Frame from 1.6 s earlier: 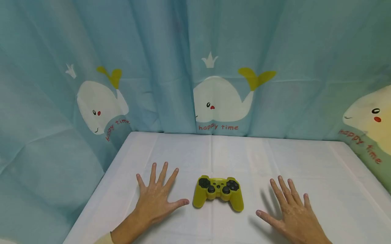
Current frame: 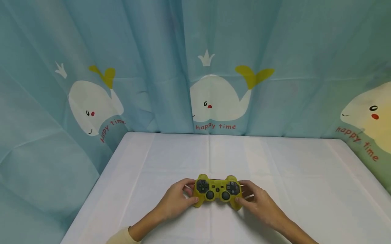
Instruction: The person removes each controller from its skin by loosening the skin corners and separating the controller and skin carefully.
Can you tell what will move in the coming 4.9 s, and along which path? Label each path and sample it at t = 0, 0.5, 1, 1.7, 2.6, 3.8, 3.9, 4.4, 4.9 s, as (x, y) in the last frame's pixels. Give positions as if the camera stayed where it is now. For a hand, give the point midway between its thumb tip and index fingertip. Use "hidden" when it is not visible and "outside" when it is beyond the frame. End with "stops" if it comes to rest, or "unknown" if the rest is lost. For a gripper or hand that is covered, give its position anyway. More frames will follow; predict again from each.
black game controller: (218, 189) (218, 200) (218, 205) (219, 198) (221, 190) (220, 191) (221, 192) (221, 190) (222, 188)
yellow silicone controller skin: (218, 192) (218, 204) (218, 210) (219, 203) (223, 194) (222, 196) (223, 197) (223, 194) (224, 192)
left hand: (198, 192) (197, 201) (201, 206) (214, 193) (218, 192) (217, 195) (216, 195) (217, 193) (218, 192)
right hand: (235, 192) (235, 201) (235, 209) (230, 200) (228, 183) (230, 186) (231, 185) (237, 182) (242, 184)

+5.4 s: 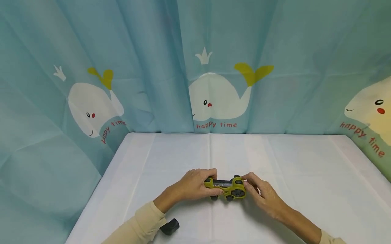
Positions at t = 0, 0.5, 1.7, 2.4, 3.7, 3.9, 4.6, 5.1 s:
yellow silicone controller skin: (225, 190) (224, 185) (224, 193) (225, 192) (226, 190) (225, 191) (225, 195) (219, 195)
left hand: (219, 190) (218, 187) (217, 192) (217, 191) (219, 188) (218, 188) (220, 190) (216, 177)

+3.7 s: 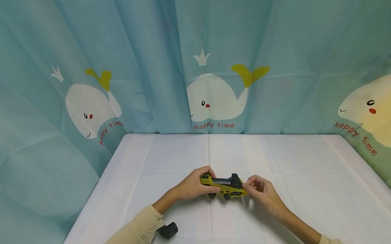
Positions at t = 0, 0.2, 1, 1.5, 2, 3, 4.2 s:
yellow silicone controller skin: (224, 189) (224, 190) (223, 194) (217, 195) stops
left hand: (218, 187) (217, 187) (219, 189) (214, 177) (212, 179) (202, 177) (211, 188)
right hand: (246, 187) (247, 186) (222, 192) stops

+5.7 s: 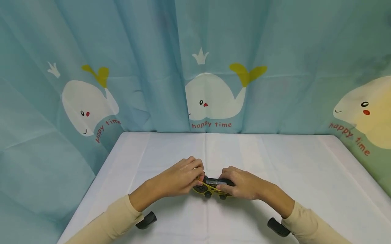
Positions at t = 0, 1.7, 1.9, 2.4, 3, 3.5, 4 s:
yellow silicone controller skin: (212, 190) (211, 191) (211, 191) (211, 190) (211, 191) (211, 191) (220, 192)
left hand: (201, 184) (193, 179) (193, 180) (191, 180) (197, 178) (197, 176) (217, 182)

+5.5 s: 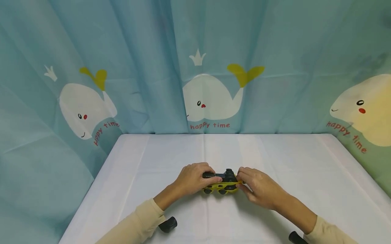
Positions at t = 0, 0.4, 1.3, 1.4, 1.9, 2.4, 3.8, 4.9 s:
black game controller: (220, 180) (220, 180) (221, 182) (221, 182) (220, 182) (221, 182) (216, 171) (214, 174)
yellow silicone controller skin: (222, 187) (223, 187) (223, 191) (223, 192) (223, 192) (222, 191) (215, 177) (214, 180)
left hand: (219, 179) (218, 179) (218, 185) (217, 185) (217, 184) (217, 183) (201, 174) (211, 180)
right hand: (238, 186) (238, 189) (238, 179) (236, 182) (236, 184) (239, 186) (234, 180) (221, 177)

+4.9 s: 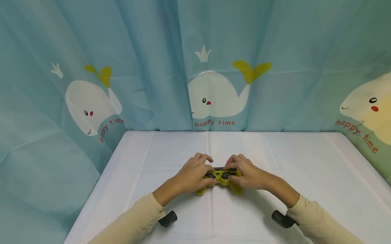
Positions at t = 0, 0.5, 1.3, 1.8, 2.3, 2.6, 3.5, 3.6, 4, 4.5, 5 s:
left hand: (216, 178) (214, 179) (212, 166) (213, 171) (212, 175) (214, 176) (210, 179) (211, 179) (211, 178) (205, 180) (199, 181)
right hand: (226, 175) (227, 177) (223, 168) (221, 169) (218, 170) (221, 174) (224, 186) (223, 186) (226, 188) (230, 182) (231, 187)

